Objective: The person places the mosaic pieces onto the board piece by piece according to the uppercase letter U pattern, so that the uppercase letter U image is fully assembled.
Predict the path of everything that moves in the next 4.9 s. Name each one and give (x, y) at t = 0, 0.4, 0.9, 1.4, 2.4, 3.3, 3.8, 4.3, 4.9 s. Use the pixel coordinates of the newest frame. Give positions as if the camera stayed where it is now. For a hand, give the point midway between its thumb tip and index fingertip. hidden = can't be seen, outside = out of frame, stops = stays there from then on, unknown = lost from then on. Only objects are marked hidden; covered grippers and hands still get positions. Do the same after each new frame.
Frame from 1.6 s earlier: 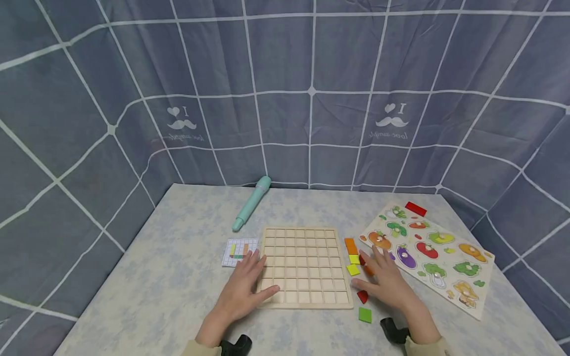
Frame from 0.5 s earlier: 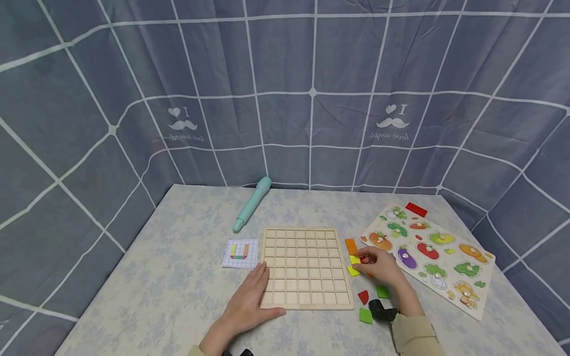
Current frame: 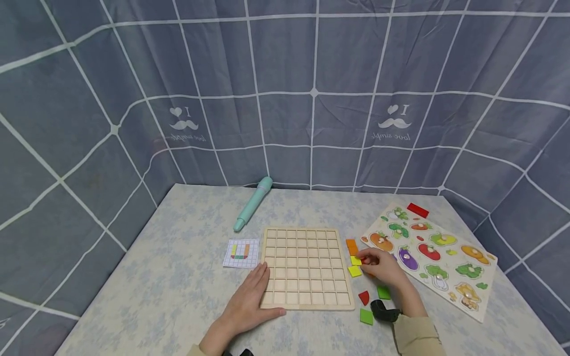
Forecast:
yellow square tile: (355, 261) (356, 260) (355, 260) (357, 258) (308, 224) (281, 241) stops
right hand: (355, 262) (354, 261) (355, 262) (355, 260) (307, 226) (279, 241) (279, 243) (279, 241) (325, 223)

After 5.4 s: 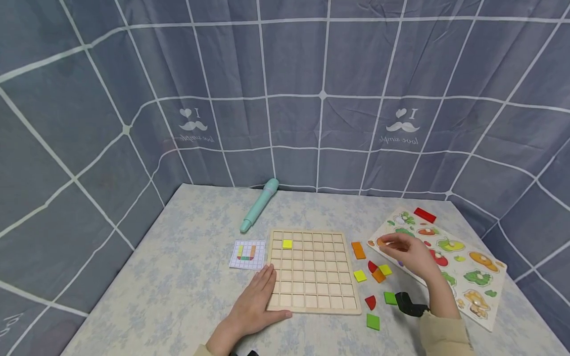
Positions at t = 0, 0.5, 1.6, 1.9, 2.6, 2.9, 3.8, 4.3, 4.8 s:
yellow square tile: (385, 269) (385, 269) (385, 269) (385, 271) (386, 270) (382, 265) (321, 246) (294, 248) (286, 253)
right hand: (378, 244) (380, 262) (382, 272) (382, 274) (382, 273) (378, 268) (317, 247) (288, 248) (282, 253)

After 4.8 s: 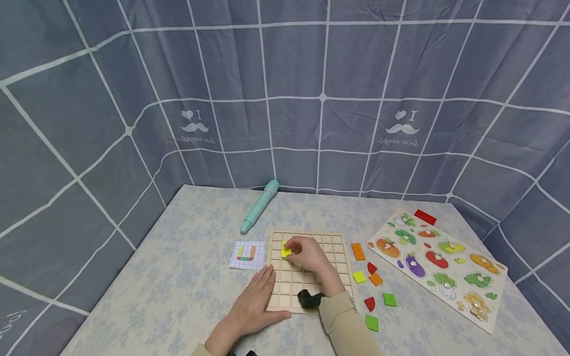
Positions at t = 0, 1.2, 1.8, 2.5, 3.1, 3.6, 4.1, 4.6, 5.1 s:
right hand: (282, 253) (286, 249) (328, 239) (351, 258) (353, 268) (354, 270) (354, 272) stops

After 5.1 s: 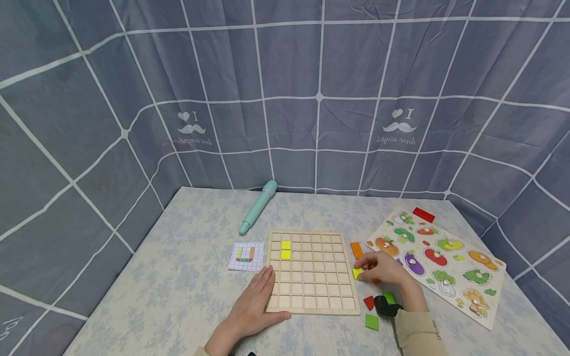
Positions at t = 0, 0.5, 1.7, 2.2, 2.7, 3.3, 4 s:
yellow square tile: (357, 273) (359, 267) (289, 260) (286, 265) stops
right hand: (353, 274) (355, 265) (287, 252) (283, 259) (284, 261) (304, 252) (355, 254)

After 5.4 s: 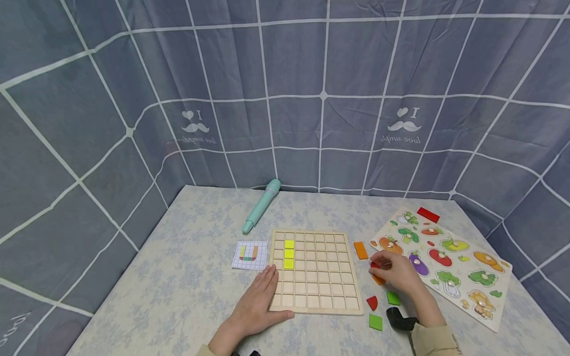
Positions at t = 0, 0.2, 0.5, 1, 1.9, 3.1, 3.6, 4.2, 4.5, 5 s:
red quarter-circle tile: (375, 266) (375, 266) (375, 266) (374, 266) (338, 263) (288, 272) stops
right hand: (368, 267) (368, 268) (369, 268) (368, 269) (332, 264) (283, 275) (285, 272) (338, 260) (362, 276) (369, 302)

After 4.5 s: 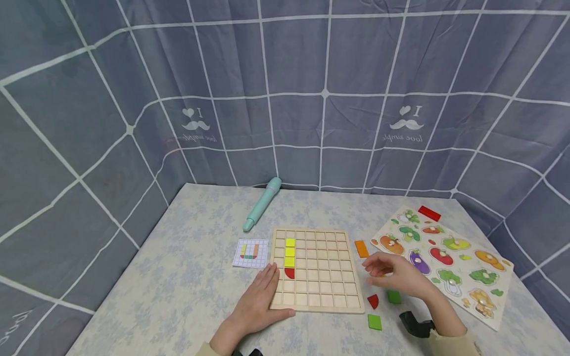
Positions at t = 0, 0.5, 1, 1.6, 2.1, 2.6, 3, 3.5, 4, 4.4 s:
green square tile: (374, 321) (374, 321) (374, 321) (374, 322) (374, 320) (373, 314) (374, 312) (375, 307) (365, 284) (326, 259)
right hand: (363, 275) (370, 301) (373, 313) (373, 317) (373, 319) (372, 315) (370, 315) (371, 309) (361, 287) (322, 263)

